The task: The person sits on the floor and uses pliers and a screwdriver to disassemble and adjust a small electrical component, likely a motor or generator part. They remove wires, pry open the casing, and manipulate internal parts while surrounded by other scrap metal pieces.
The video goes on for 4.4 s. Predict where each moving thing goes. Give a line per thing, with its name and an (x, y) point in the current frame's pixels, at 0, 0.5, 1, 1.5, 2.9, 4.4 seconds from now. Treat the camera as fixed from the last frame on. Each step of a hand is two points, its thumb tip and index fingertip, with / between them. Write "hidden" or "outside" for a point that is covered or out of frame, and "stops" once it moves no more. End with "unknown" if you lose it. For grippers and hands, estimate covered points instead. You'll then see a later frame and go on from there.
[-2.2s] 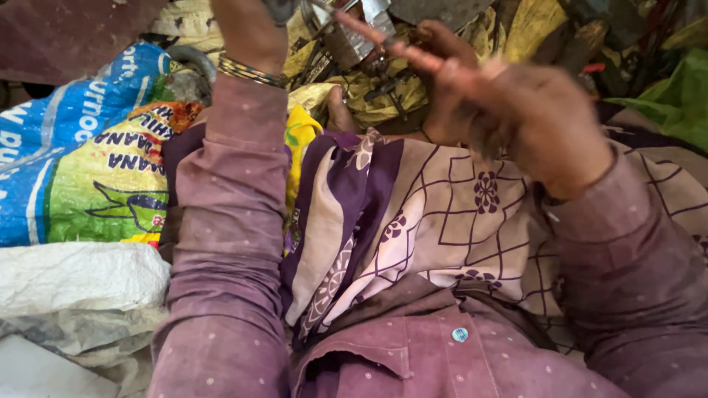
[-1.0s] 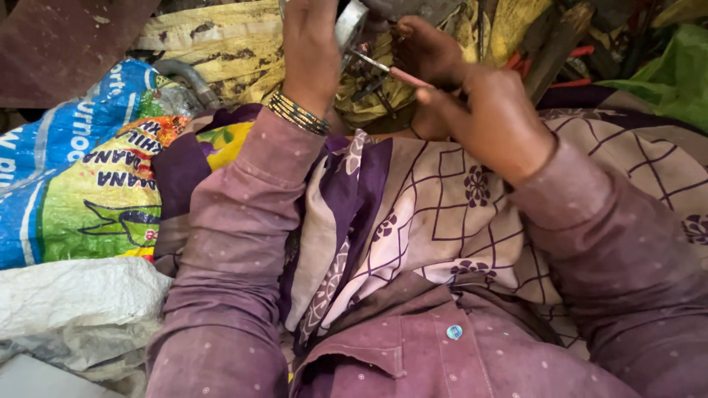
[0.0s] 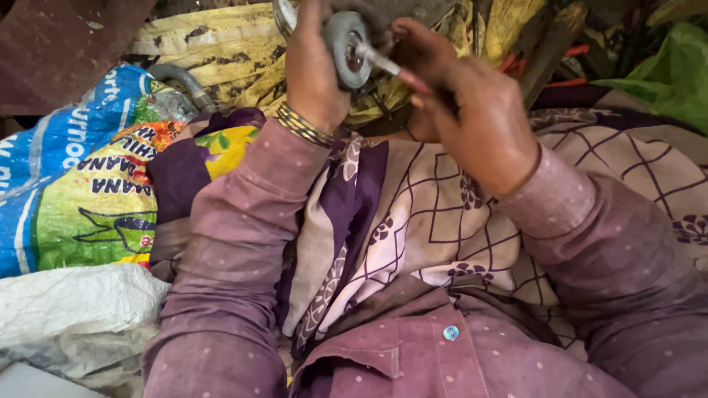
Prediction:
long red screwdriver: (440, 97) (554, 35) stops
round metal motor end cap: (350, 50) (409, 49) (396, 60) (398, 70) stops
left hand: outside/(363, 15) (380, 15)/(399, 25) (377, 13)/(402, 16) (390, 26)/(410, 25) (397, 32)/(409, 32) (397, 33)/(409, 33)
right hand: (425, 96)/(438, 78) (444, 55)/(441, 23) (429, 65)/(434, 37) (419, 57)/(424, 40) (415, 63)/(419, 49) (425, 71)/(432, 52)

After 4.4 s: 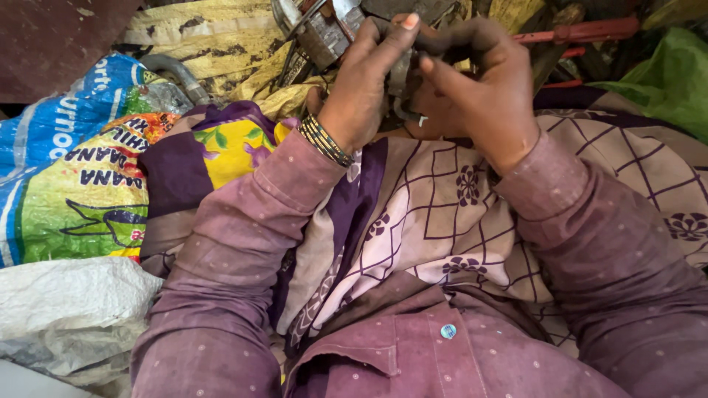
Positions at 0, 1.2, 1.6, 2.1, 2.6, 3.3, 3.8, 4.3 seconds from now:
round metal motor end cap: (400, 69) (399, 70) (398, 71) (398, 70) (400, 74) (401, 71) (403, 57) (395, 51)
left hand: (403, 29)/(413, 29) (400, 27)/(413, 27) (400, 26)/(411, 29) (401, 27)/(412, 31) (402, 29)/(414, 30) (403, 28)/(412, 31) (389, 8)/(430, 31) (366, 6)/(415, 7)
right hand: (429, 68)/(436, 49) (424, 63)/(429, 57) (421, 69)/(420, 54) (426, 67)/(432, 57) (425, 68)/(431, 52) (416, 71)/(424, 43) (450, 37)/outside (386, 132)/(422, 18)

